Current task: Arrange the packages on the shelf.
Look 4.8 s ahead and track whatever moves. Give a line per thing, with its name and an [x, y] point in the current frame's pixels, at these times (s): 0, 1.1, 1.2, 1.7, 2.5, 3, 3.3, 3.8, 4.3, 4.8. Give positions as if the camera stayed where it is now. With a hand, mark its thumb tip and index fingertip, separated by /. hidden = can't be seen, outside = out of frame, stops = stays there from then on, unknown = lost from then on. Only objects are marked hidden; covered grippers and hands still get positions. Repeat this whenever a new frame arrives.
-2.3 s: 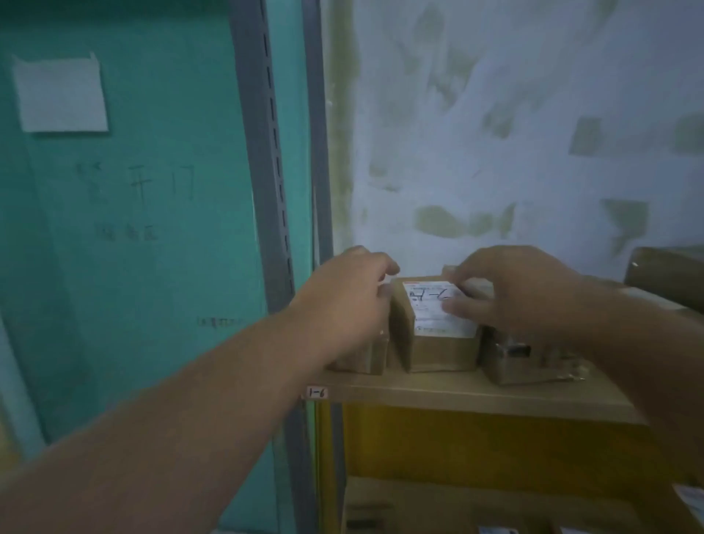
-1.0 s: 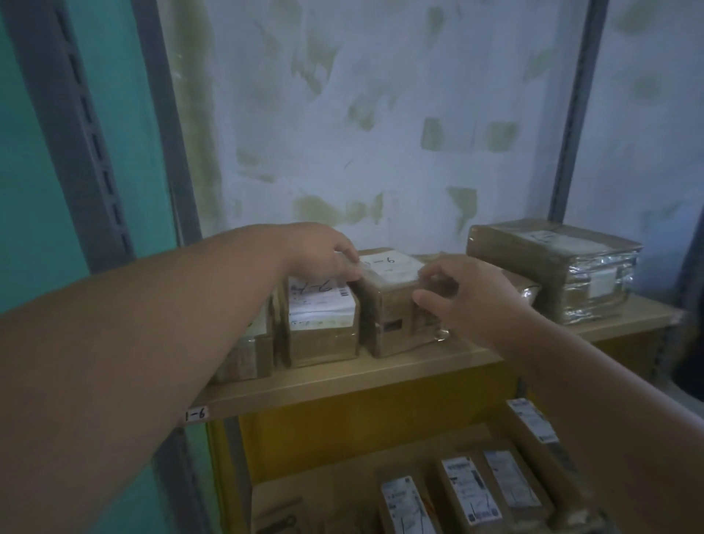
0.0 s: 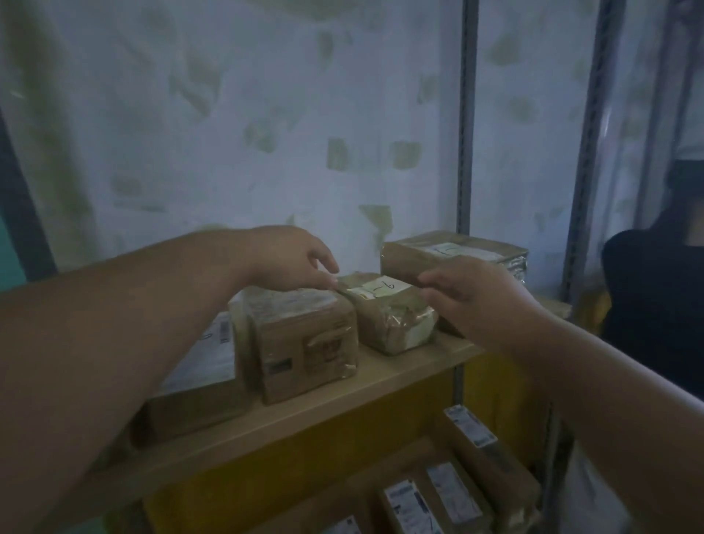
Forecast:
large taped brown box marked 1-6: [453, 262] [453, 262] [453, 262] [463, 279] [484, 276] [547, 261] [547, 261] hidden hidden hidden
left hand: [343, 280]/[341, 271] [365, 314]/[352, 297] [365, 313]/[354, 297] [415, 266]/[411, 229] [424, 271]/[414, 242] [445, 261]/[433, 231] [423, 296]/[404, 251] outside outside outside
right hand: [425, 285]/[422, 290] [408, 321]/[406, 315] [409, 319]/[405, 313] [497, 268]/[498, 247] [501, 266]/[503, 251] [486, 229]/[484, 197] [445, 225]/[438, 190] outside outside outside

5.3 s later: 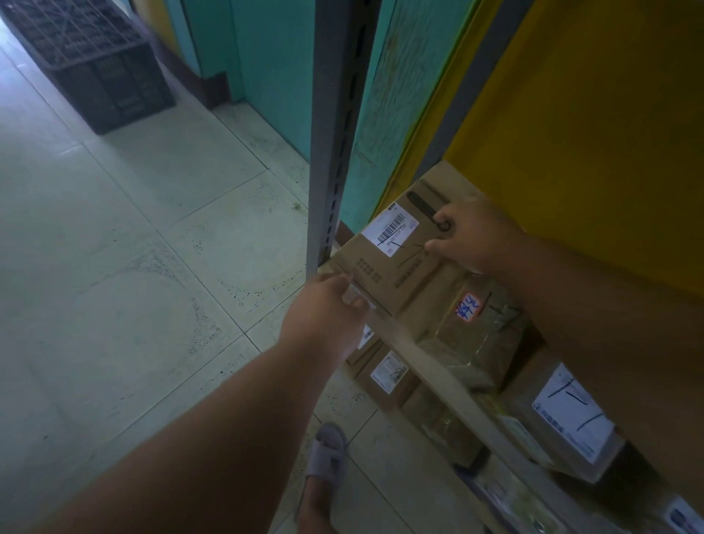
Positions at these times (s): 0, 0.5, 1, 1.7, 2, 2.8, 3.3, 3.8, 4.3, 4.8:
small taped box with red and blue sticker: [475, 325] [475, 325] [475, 325] [465, 315] [459, 313] stops
brown 1-7 box with red and yellow patch: [561, 416] [561, 416] [561, 416] [561, 416] [561, 416] [579, 393] [578, 390] [585, 423] stops
brown 1-7 box with black and white label: [703, 522] [703, 522] [703, 522] [703, 522] [703, 522] [703, 522] [703, 522] [703, 522] outside [699, 501]
left hand: [357, 288]/[349, 257] [368, 295]/[354, 261] [436, 363]/[421, 329] [431, 347]/[417, 317] [429, 352]/[423, 326] [535, 433]/[503, 399] [537, 435]/[507, 401] outside/[677, 528] [682, 503]/outside [672, 501]/outside
right hand: [422, 243]/[438, 215] [430, 234]/[443, 212] [490, 305]/[510, 263] [490, 296]/[495, 275] [532, 298]/[514, 277] [609, 368]/[620, 324] [604, 362]/[616, 319] outside outside outside

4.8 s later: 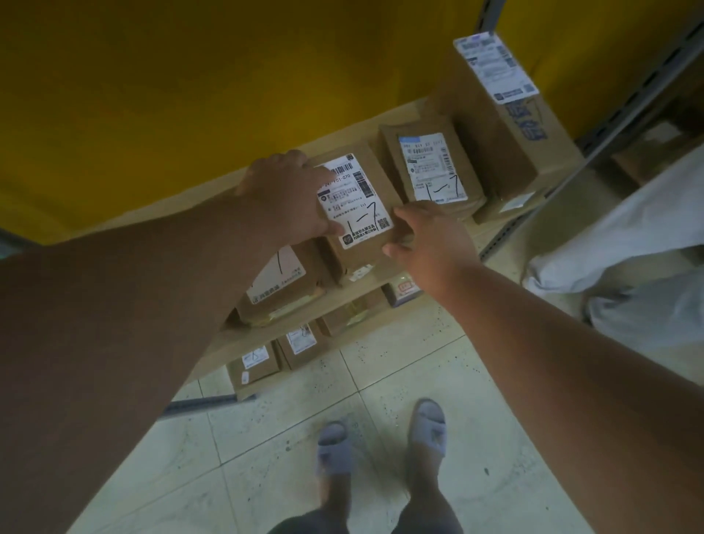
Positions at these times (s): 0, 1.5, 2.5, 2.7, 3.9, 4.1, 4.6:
brown 1-7 box with blue-cornered label: [432, 168] [441, 178] [437, 188] [437, 188] [437, 188] [437, 188] hidden
tall brown box with blue lettering: [508, 121] [508, 121] [530, 112] [552, 102] hidden hidden hidden
left hand: [347, 231]/[332, 169] [415, 178]/[408, 141] [496, 121]/[495, 81] [502, 126]/[503, 78] outside outside [258, 438]/[242, 425]
right hand: [385, 245]/[394, 210] [448, 222]/[480, 191] [541, 167]/[572, 140] [550, 168]/[593, 135] outside outside [259, 411]/[253, 395]

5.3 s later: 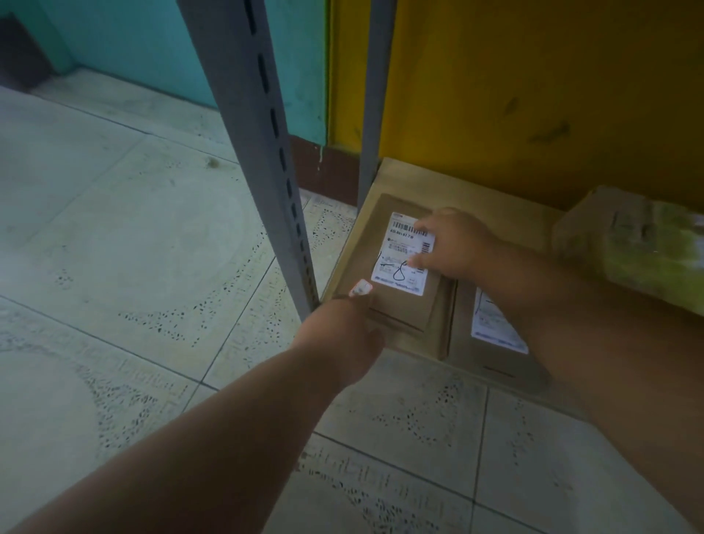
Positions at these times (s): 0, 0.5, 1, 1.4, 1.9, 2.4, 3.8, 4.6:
left hand: [377, 321]/[370, 283] [370, 329]/[369, 290] [488, 309]/[487, 281] [463, 312]/[482, 276] [459, 310]/[476, 274] [650, 364]/[665, 298] outside outside
right hand: [405, 264]/[415, 223] [425, 253]/[437, 218] [522, 384]/[530, 343] [514, 356]/[514, 345] [517, 353]/[517, 339] outside outside outside

